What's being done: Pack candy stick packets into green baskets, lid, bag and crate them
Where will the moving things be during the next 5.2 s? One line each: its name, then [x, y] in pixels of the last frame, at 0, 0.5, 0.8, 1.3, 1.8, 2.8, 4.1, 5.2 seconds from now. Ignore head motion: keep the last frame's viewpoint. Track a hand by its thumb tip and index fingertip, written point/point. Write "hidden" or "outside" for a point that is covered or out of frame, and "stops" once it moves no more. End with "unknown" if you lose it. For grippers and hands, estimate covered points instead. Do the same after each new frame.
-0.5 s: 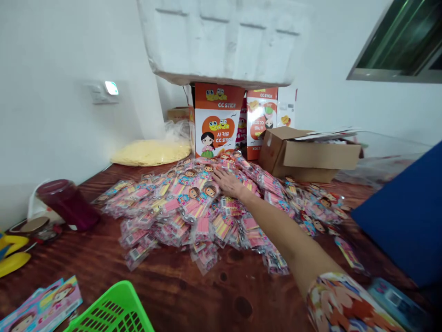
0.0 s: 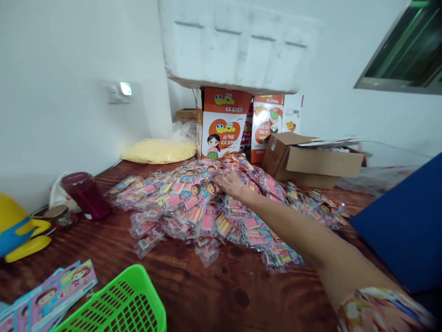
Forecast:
pink candy stick packet: hidden [252, 278] [261, 301] [261, 314] [275, 319] outside outside outside
right hand: [220, 183]/[216, 182] [263, 277]/[257, 266] outside/[265, 322] [255, 322]/[253, 300] [278, 300]/[277, 303] outside/[283, 318] outside outside

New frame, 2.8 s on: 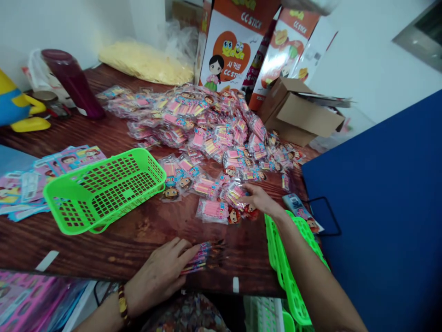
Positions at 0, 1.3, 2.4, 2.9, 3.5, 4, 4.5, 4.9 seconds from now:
pink candy stick packet: [216, 212] [209, 213] [212, 214] [218, 219] [218, 219] [214, 217] [216, 217] [212, 220]
pink candy stick packet: [238, 195] [225, 199] stops
left hand: [177, 271]/[202, 248] [182, 271]/[203, 246] [185, 262]/[200, 246] [186, 264]/[207, 238] [185, 266]/[207, 238] [188, 264]/[208, 240] [188, 273]/[208, 247] [185, 275]/[208, 247]
right hand: [239, 200]/[237, 193] [218, 222]/[214, 219] [217, 210]/[218, 202] [207, 201]/[212, 196] [217, 182]/[217, 178] [223, 221]/[220, 212] [228, 237]/[224, 231] [223, 227]/[220, 221]

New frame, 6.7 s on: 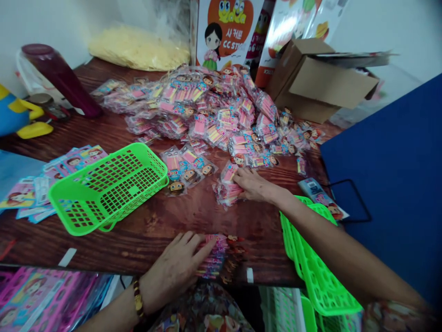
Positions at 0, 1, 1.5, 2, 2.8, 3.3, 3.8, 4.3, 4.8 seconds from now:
green plastic basket: [109, 188] [109, 188] [109, 188] [109, 188] [109, 188] [109, 188] [114, 188] [130, 212] [125, 210]
bundle of candy stick packets: [215, 257] [216, 258] [215, 258] [215, 256] [211, 254] [202, 252] [206, 227] [115, 213] [117, 216]
pink candy stick packet: [229, 191] [234, 197] [240, 194] [228, 184] [199, 223] hidden hidden hidden hidden
left hand: [195, 268]/[217, 242] [193, 268]/[217, 242] [191, 270]/[216, 242] [188, 269]/[214, 237] [197, 267]/[212, 239] [197, 259]/[203, 233] [102, 231]/[95, 215] [85, 258]/[90, 254] [90, 254]/[90, 252]
right hand: [237, 195]/[234, 185] [246, 201]/[237, 190] [248, 193]/[239, 186] unknown

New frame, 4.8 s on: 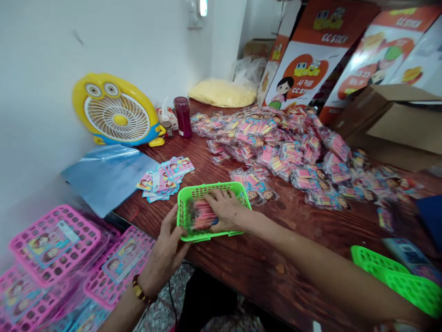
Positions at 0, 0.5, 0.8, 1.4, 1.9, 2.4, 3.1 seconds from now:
green plastic basket: [213, 211] [207, 207] [202, 206] [210, 180] stops
bundle of candy stick packets: [206, 214] [209, 181] stops
bundle of candy stick packets: [254, 185] [254, 185] [257, 185] [277, 232] [278, 225] [278, 234] [277, 216]
left hand: [187, 237]/[189, 236] [192, 232]/[192, 233] [191, 233]/[190, 234] [228, 217]/[230, 203] [257, 212]/[256, 215] [256, 229]/[257, 229] [256, 224]/[257, 214]
right hand: [209, 229]/[205, 197] [234, 177]/[229, 176] [241, 192]/[243, 177] [287, 228]/[289, 224] [273, 240]/[274, 224] [281, 250]/[277, 245] [286, 232]/[285, 215]

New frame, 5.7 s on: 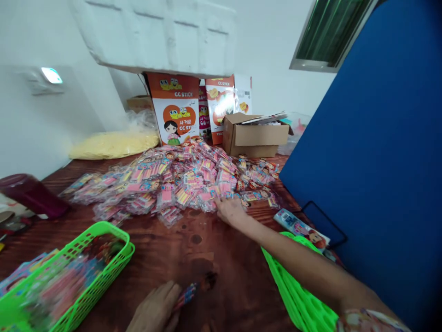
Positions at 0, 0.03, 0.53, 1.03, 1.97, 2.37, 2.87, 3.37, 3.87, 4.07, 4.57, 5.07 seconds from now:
bundle of candy stick packets: [189, 293] [189, 296] [191, 305] [190, 302] [191, 304] [190, 308] [193, 319] [196, 317] [195, 318] [192, 307] [200, 303] [200, 306]
small bunch of candy packets: [215, 198] [215, 203] [202, 253] [202, 253] [202, 253] [202, 253] [195, 261] [209, 249] [185, 267] hidden hidden hidden
left hand: [169, 311]/[182, 295] [169, 311]/[182, 295] [172, 318]/[181, 314] [171, 320]/[181, 314] [172, 321]/[181, 315] [170, 327]/[180, 319] outside/[181, 330] outside/[185, 328] [179, 324]/[187, 317] [177, 321]/[185, 312] [180, 322]/[197, 282] [177, 329]/[196, 291]
right hand: [221, 209]/[216, 203] [218, 217]/[214, 209] [225, 214]/[236, 214] [222, 216]/[233, 212] unknown

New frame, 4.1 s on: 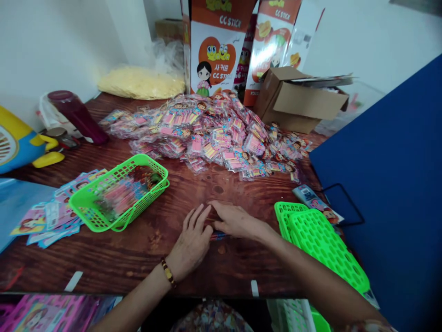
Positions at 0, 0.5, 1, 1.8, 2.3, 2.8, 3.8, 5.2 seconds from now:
bundle of candy stick packets: [217, 232] [220, 232] [219, 234] [216, 247] stops
small bunch of candy packets: hidden hidden [227, 186] [232, 204] [232, 202] stops
left hand: [205, 237]/[210, 234] [204, 239]/[219, 219] [201, 243]/[217, 224] [197, 257]/[213, 238] [196, 258]/[213, 238] [197, 260]/[213, 236] [199, 257]/[211, 237] [196, 259]/[213, 236]
right hand: [214, 225]/[209, 215] [234, 181]/[231, 170] [224, 195]/[229, 180] [239, 193]/[237, 185] [242, 191]/[243, 186] [232, 166]/[234, 160] [230, 171]/[229, 165] [233, 197]/[229, 184]

